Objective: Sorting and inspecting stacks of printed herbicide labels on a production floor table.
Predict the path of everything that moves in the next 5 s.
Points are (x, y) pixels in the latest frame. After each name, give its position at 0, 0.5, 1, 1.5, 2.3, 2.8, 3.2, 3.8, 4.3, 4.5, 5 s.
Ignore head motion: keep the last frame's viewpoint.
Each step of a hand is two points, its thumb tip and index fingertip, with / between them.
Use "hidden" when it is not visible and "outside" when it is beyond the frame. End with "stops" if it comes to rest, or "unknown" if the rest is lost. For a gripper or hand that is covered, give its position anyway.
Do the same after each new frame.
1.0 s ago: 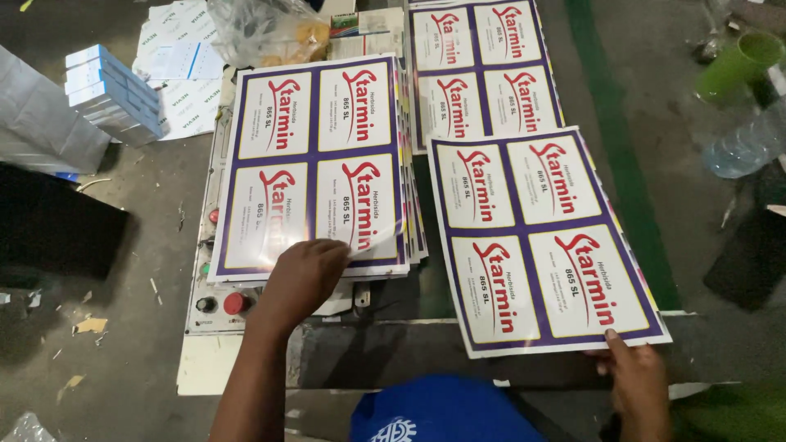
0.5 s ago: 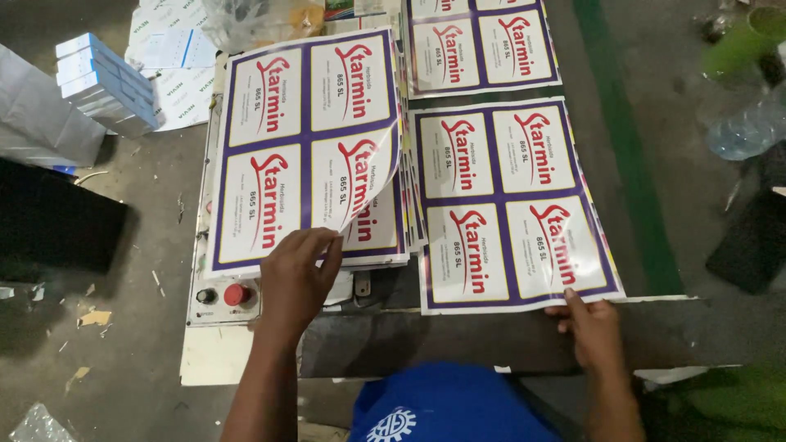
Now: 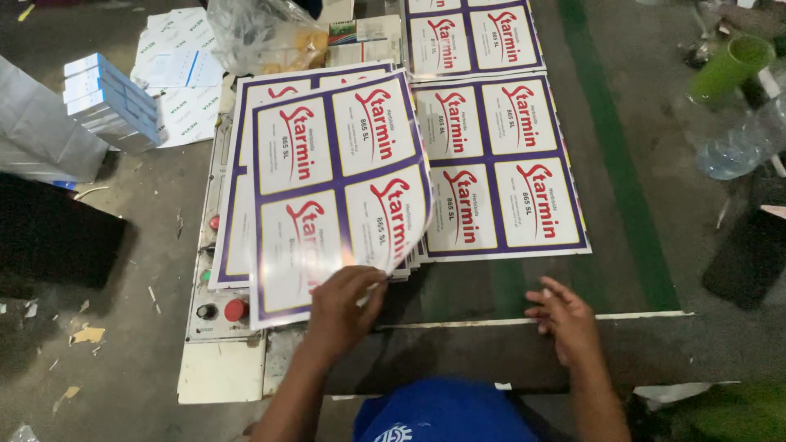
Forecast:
Starmin label sheet: (338, 187) (411, 225) (519, 242) (512, 225) (440, 47) stops
Starmin label sheet: (243, 169) (243, 169) (243, 169) (316, 158) (388, 219) (473, 227) (524, 255) (503, 197) (486, 152) stops
Starmin label sheet: hidden hidden hidden hidden (254, 194) (254, 194) (254, 194) (308, 191) (312, 291) (369, 278) (518, 265)
left hand: (381, 288)/(381, 278) (459, 318)/(459, 299) (352, 286)/(347, 269) (333, 256)/(327, 254) (465, 342)/(461, 327) (363, 294)/(351, 260) (349, 290)/(344, 275) (315, 257)/(309, 254) (447, 336)/(439, 322) (460, 356)/(456, 328) (348, 286)/(340, 267)
right hand: (546, 293)/(543, 281) (508, 302)/(501, 301) (595, 334)/(593, 327) (569, 319)/(567, 316) (478, 322)/(469, 311) (578, 319)/(573, 315) (615, 358)/(610, 350) (562, 281)/(555, 277) (483, 315)/(473, 300) (492, 316)/(487, 308) (598, 342)/(608, 324)

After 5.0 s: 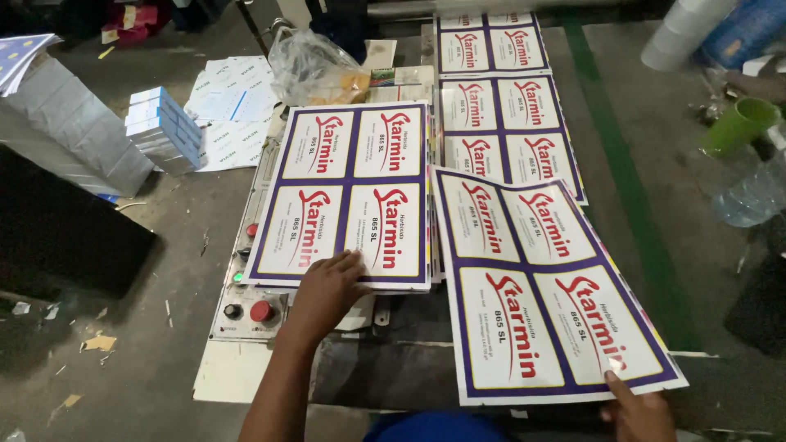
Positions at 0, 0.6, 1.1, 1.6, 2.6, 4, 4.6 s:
Starmin label sheet: (531, 268) (537, 233) (530, 180) (530, 180) (530, 180) (530, 180) hidden
Starmin label sheet: (345, 182) (356, 185) (354, 191) (378, 197) (526, 259) (514, 129) (514, 129)
Starmin label sheet: hidden hidden hidden (282, 200) (356, 182) (463, 235) (390, 216)
left hand: (366, 292)/(360, 273) (364, 272)/(355, 273) (367, 291)/(361, 278) (412, 301)/(417, 285) (366, 285)/(365, 274) (419, 313)/(406, 288) (357, 288)/(339, 261)
right hand: (608, 373)/(618, 357) (578, 343)/(577, 338) (575, 323)/(578, 313) (491, 323)/(483, 308) (603, 367)/(600, 360) (566, 329)/(561, 325) (500, 336)/(488, 330)

